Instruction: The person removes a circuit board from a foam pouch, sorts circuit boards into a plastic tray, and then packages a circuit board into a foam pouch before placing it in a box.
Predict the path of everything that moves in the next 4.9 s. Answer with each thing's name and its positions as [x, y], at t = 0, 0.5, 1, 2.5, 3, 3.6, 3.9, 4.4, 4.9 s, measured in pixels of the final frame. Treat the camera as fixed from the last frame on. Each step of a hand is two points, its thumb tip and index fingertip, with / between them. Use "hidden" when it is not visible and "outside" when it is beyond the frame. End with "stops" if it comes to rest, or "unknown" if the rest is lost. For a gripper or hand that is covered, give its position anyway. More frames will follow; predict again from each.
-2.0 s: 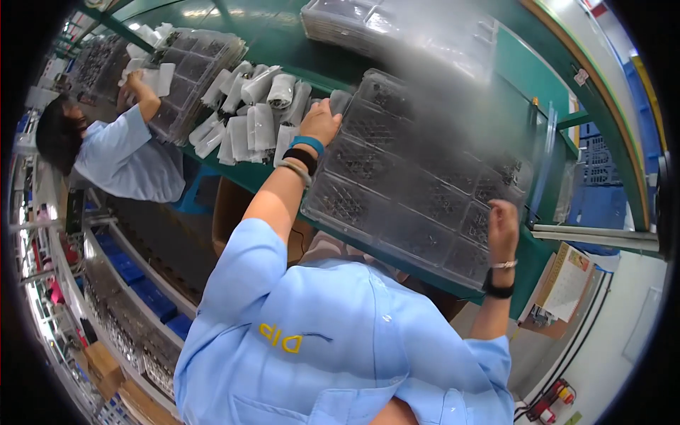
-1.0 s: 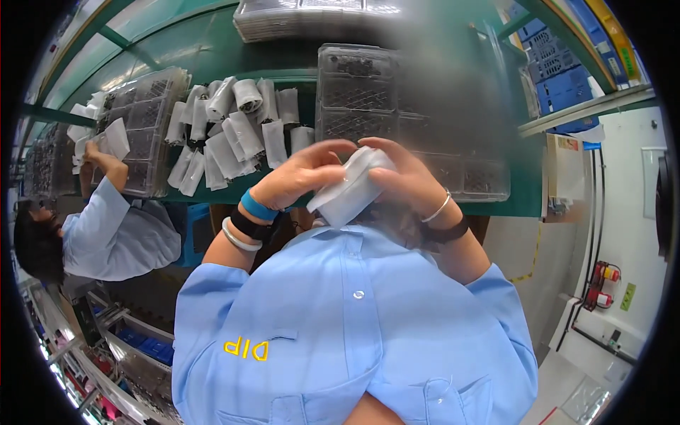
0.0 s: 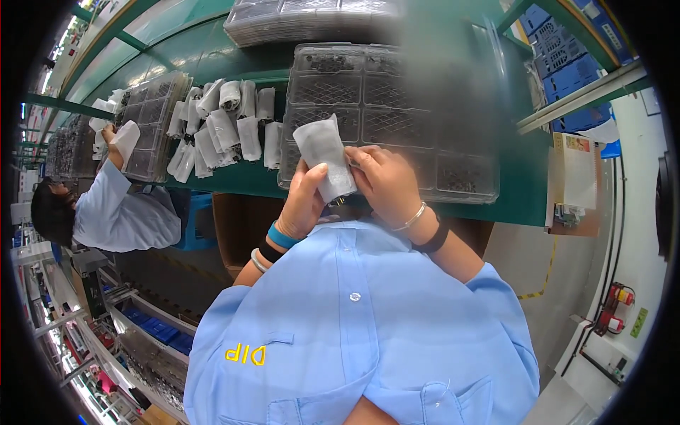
white foam wrap: [324, 157] [332, 149] [332, 151] [337, 157] [340, 157] [331, 169] [334, 169] [331, 167] [326, 171]
left hand: [322, 164]/[328, 144] [348, 160]/[341, 144] [347, 162]/[344, 150] [346, 179]/[337, 146] [344, 173]/[335, 148] [341, 190]/[328, 156] [348, 192]/[329, 157] [343, 192]/[321, 150] [335, 194]/[318, 156]
right hand: [356, 169]/[350, 151] [358, 159]/[355, 149] [358, 159]/[354, 152] [351, 173]/[347, 163] [353, 170]/[356, 162] [349, 184]/[349, 175] [348, 186]/[346, 174] [344, 189]/[342, 184] [366, 153]/[368, 149]

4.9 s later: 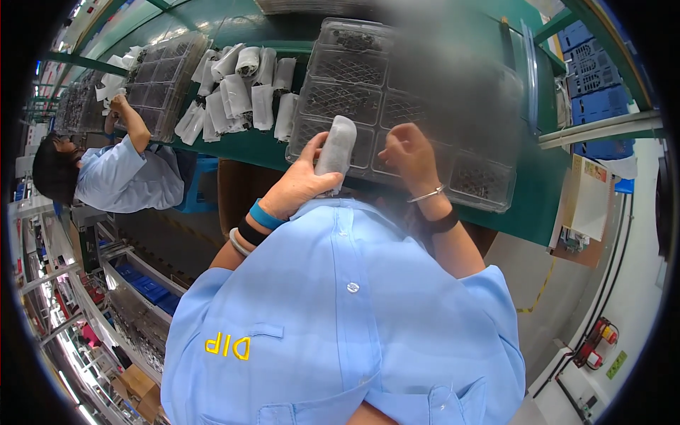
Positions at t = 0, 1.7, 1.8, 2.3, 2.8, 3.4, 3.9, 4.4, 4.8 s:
white foam wrap: [337, 151] [337, 148] [337, 146] [352, 123] [382, 99] [430, 67] [472, 108] [500, 141] [491, 231]
bunch of black circuit boards: hidden hidden hidden [354, 113] [351, 110] [356, 106] [367, 107] [360, 109] [346, 101]
left hand: [343, 177]/[330, 134] [350, 170]/[338, 120] [346, 165]/[342, 123] [319, 124]/[349, 110] [335, 89]/[368, 92] [350, 91]/[365, 90] [382, 111]/[352, 89] [372, 117]/[349, 84] [351, 109]/[334, 78]
right hand: [382, 139]/[384, 135] [340, 154]/[344, 150] [350, 146]/[351, 146] [436, 112]/[423, 113] [463, 75]/[446, 65] outside unknown

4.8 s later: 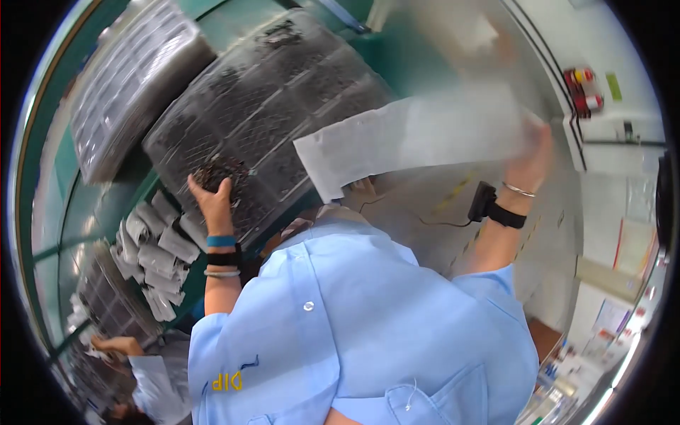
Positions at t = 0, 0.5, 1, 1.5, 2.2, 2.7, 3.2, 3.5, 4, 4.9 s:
white foam wrap: [409, 136] [414, 156] [401, 142] [387, 167] hidden hidden hidden hidden hidden hidden
bunch of black circuit boards: [218, 176] [204, 192] [190, 208] [184, 209] [216, 192] [229, 186] [222, 180] [221, 192] [233, 195] [259, 173]
small black circuit board: hidden hidden hidden hidden hidden hidden hidden [242, 110] [300, 56] [293, 55]
left hand: [226, 178]/[193, 172] [210, 187]/[182, 183] [198, 190]/[173, 186] [187, 193]/[166, 191] [215, 192]/[201, 189] [227, 185]/[220, 179] [225, 177]/[219, 169] [220, 186]/[216, 179] [232, 192]/[227, 186] [265, 162]/[254, 155]
right hand: [545, 129]/[532, 121] [439, 143]/[436, 143] [425, 157]/[425, 156] [391, 183]/[394, 183] [450, 125]/[448, 120] [245, 177]/[244, 162] [236, 171]/[238, 164] [267, 117]/[261, 110] [318, 45]/[313, 44] [284, 122]/[279, 123]

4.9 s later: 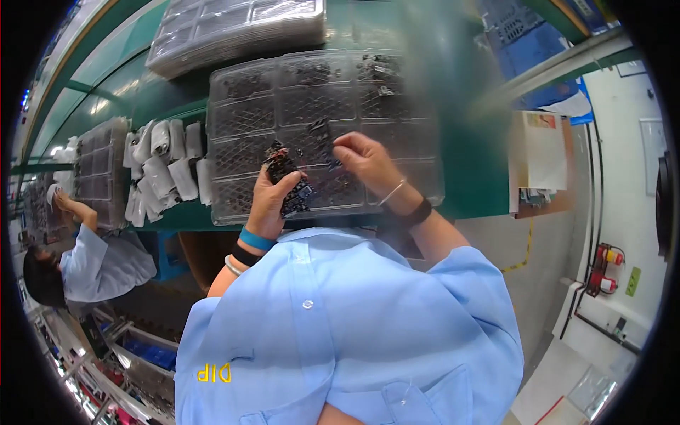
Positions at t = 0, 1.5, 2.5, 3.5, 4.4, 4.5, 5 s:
bunch of black circuit boards: [287, 178] [296, 184] [297, 186] [306, 186] [307, 185] [306, 187] [306, 176]
small black circuit board: [324, 143] [394, 105] [394, 105] [394, 105] [394, 105] [394, 105] hidden
left hand: [298, 174]/[293, 160] [296, 182]/[297, 162] [301, 184]/[302, 163] [306, 177]/[311, 166] [306, 173]/[317, 164] [303, 174]/[315, 166] [288, 163]/[308, 149]
right hand: [337, 150]/[332, 147] [417, 138]/[417, 132] [404, 142]/[403, 135] [421, 174]/[420, 167] [383, 179]/[384, 174] [401, 181]/[400, 175] [348, 177]/[344, 170]

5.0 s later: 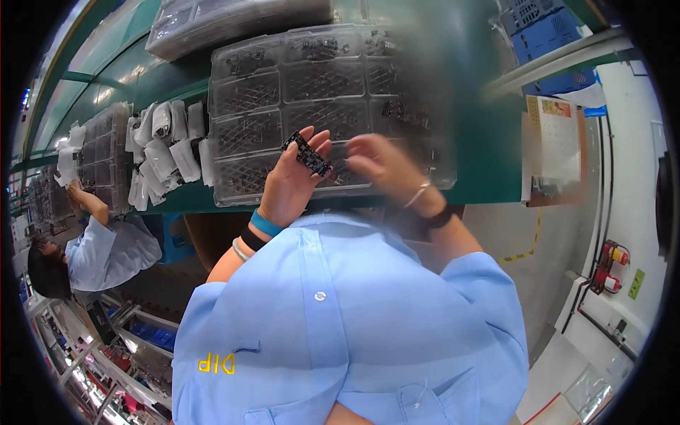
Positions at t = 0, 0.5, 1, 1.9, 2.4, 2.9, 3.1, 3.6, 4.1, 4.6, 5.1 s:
white foam wrap: [206, 161] [206, 161] [214, 157] [223, 165] [248, 162] [239, 161] [241, 158] [245, 155] [254, 159] [252, 150] [264, 155]
left hand: [291, 142]/[312, 128] [234, 172]/[240, 156] [216, 168]/[204, 160] [205, 175]/[210, 158] [224, 169]/[244, 150] [219, 169]/[233, 144] [231, 175]/[236, 144] [242, 173]/[241, 140] [254, 178]/[251, 145] [257, 167]/[252, 137] [251, 170]/[264, 139]
right hand: [355, 158]/[351, 150] [343, 44]/[339, 40] [350, 45]/[347, 39] [234, 173]/[223, 146] [263, 162]/[257, 146] [251, 184]/[246, 159] [257, 180]/[251, 158] [264, 176]/[258, 158] [267, 174]/[265, 157] [266, 161]/[261, 147] [280, 147]/[277, 143]

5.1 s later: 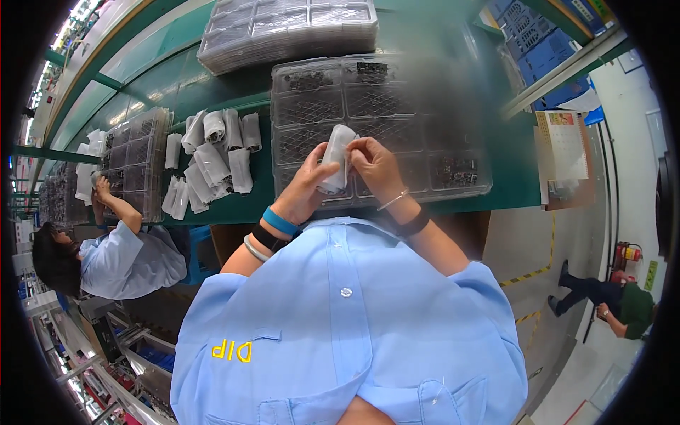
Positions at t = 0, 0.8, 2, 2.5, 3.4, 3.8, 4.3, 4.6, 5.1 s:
white foam wrap: [337, 157] [321, 152] [345, 158] [347, 102] [353, 77] [367, 72] [388, 94] [391, 99] [418, 80]
bunch of black circuit boards: hidden [328, 148] [334, 167] [324, 143] [320, 142] [328, 147] [290, 137] [295, 136] [315, 138]
left hand: [337, 164]/[336, 144] [314, 158]/[331, 145] [317, 155]/[336, 150] [317, 138]/[332, 131] [328, 134]/[336, 129] [332, 139]/[337, 134] [286, 135]/[298, 127] [287, 123]/[303, 117] [324, 132]/[333, 129]
right hand: [353, 151]/[348, 148] [403, 140]/[395, 135] [368, 144]/[362, 141] [366, 73]/[356, 66] [339, 14]/[321, 5] outside [537, 43]/[522, 31] [549, 60]/[524, 39] unknown

